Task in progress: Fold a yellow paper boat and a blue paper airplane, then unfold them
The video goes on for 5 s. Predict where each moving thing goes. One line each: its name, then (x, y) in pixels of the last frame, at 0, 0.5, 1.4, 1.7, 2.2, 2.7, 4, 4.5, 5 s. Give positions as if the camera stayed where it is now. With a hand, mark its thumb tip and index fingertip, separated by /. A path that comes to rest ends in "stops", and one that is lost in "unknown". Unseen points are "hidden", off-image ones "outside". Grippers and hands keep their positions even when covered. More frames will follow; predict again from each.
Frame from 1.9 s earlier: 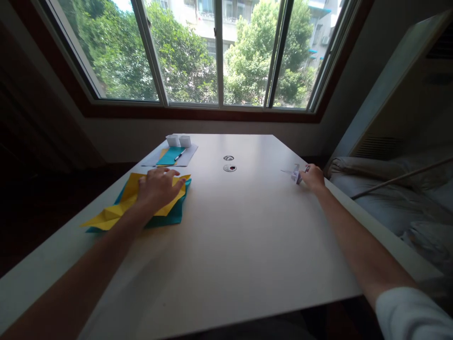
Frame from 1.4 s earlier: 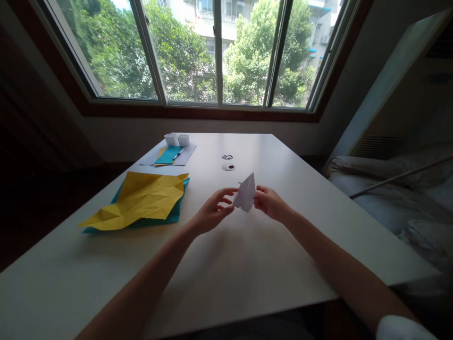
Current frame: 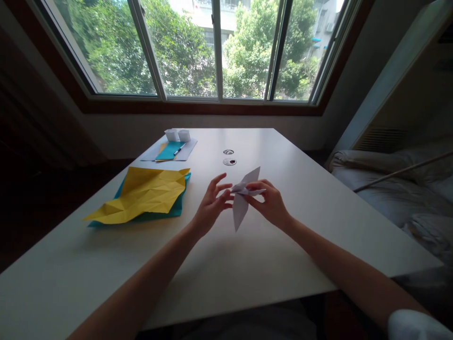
white origami paper crane: (242, 193) (236, 194) (238, 190) (233, 188) (233, 193) (236, 193) (227, 194) stops
left hand: (232, 192)/(227, 176) (236, 199)/(228, 185) (225, 187)/(219, 188) (220, 186)/(214, 186) (223, 190)/(211, 194) (238, 200)/(233, 193) (222, 191)/(232, 194) (225, 196)/(236, 195) (222, 191)/(233, 194)
right hand: (245, 197)/(246, 188) (251, 191)/(244, 188) (248, 189)/(249, 189) (252, 186)/(252, 185) (248, 191)/(248, 190) (246, 196)/(246, 194) (244, 192)/(236, 189) (240, 201)/(238, 198) (239, 206)/(234, 202)

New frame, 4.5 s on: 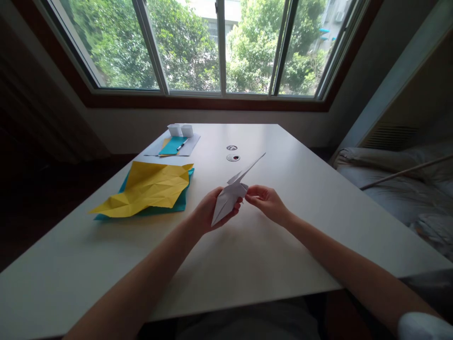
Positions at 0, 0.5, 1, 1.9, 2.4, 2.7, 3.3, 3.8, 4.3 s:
white origami paper crane: (231, 193) (229, 191) (228, 186) (235, 185) (238, 182) (232, 178) (241, 185) (234, 174) (245, 179)
left hand: (230, 192)/(242, 190) (228, 186)/(238, 189) (218, 184)/(225, 186) (222, 183)/(224, 189) (226, 181)/(227, 185) (234, 188)/(229, 184) (238, 195)/(233, 187) (237, 191)/(231, 178) (244, 201)/(241, 190)
right hand: (246, 197)/(243, 194) (244, 202)/(239, 198) (253, 191)/(251, 192) (257, 188)/(256, 186) (266, 178)/(262, 176) (259, 185)/(257, 175) (255, 186)/(252, 186) (250, 204)/(243, 194) (251, 191)/(251, 191)

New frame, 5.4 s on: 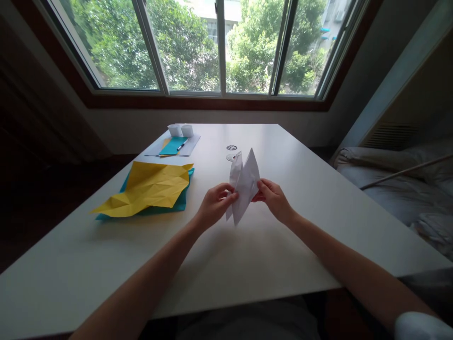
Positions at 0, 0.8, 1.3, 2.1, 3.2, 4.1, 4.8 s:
white origami paper crane: (243, 184) (245, 180) (242, 180) (238, 187) (241, 187) (234, 174) (235, 184)
left hand: (240, 195)/(236, 195) (239, 194)/(236, 182) (232, 189)/(233, 185) (232, 191)/(236, 180) (230, 184)/(228, 181) (232, 186)/(233, 181) (224, 186)/(227, 187)
right hand: (256, 181)/(253, 189) (245, 199)/(243, 195) (247, 197)/(246, 198) (247, 197)/(245, 200) (253, 186)/(251, 188) (251, 201)/(244, 193) (250, 195)/(249, 181)

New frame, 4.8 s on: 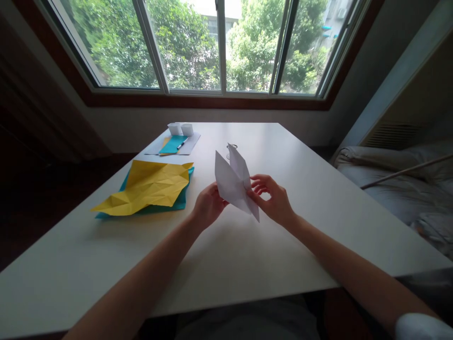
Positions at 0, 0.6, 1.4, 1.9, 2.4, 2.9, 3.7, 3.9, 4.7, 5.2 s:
left hand: (224, 185)/(227, 185) (240, 192)/(238, 191) (240, 193)/(239, 195) (237, 194)/(237, 198) (236, 193)/(235, 197) (236, 193)/(235, 197) (234, 193)/(240, 183) (233, 193)/(240, 182) (228, 188)/(227, 186) (232, 186)/(229, 181)
right hand: (250, 193)/(249, 179) (252, 192)/(246, 181) (252, 195)/(243, 186) (247, 200)/(249, 192) (257, 188)/(252, 185) (255, 190)/(252, 189) (254, 192)/(249, 186) (255, 190)/(250, 185) (254, 187)/(251, 183) (251, 189)/(251, 178)

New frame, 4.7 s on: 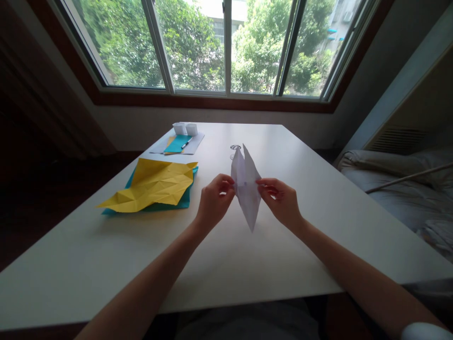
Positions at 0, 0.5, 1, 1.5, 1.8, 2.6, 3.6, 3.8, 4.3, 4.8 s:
white origami paper crane: (246, 186) (246, 187) (245, 183) (242, 178) (242, 175) (243, 180) (238, 184) (240, 182) (245, 181) (246, 185)
left hand: (234, 189)/(233, 186) (238, 187)/(236, 182) (244, 190)/(232, 185) (239, 192)/(233, 192) (237, 191)/(236, 195) (232, 188)/(231, 186) (232, 183)/(229, 182) (233, 184)/(230, 185) (237, 190)/(235, 186) (232, 190)/(232, 186)
right hand: (260, 189)/(257, 184) (257, 190)/(257, 180) (255, 197)/(255, 182) (253, 201)/(246, 193) (253, 200)/(246, 193) (255, 191)/(257, 180) (263, 188)/(265, 180) (248, 207)/(238, 203) (251, 190)/(249, 179) (259, 185)/(257, 186)

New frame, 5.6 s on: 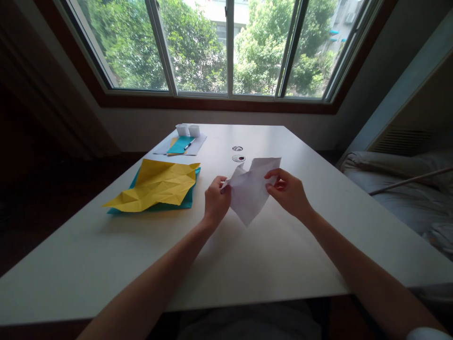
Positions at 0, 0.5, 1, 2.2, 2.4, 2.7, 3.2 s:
white origami paper crane: (250, 188) (250, 184) (247, 170) (254, 182) (259, 180) (260, 180) (258, 191)
left hand: (228, 185)/(231, 185) (230, 185)/(229, 180) (227, 184)/(238, 185) (233, 183)/(235, 183) (236, 183)/(232, 179) (245, 188)/(242, 182) (238, 183)/(238, 190)
right hand: (269, 186)/(267, 180) (274, 176)/(273, 172) (271, 182)/(272, 176) (272, 182)/(267, 182) (277, 179)/(270, 179) (275, 178)/(269, 177) (282, 171)/(282, 167)

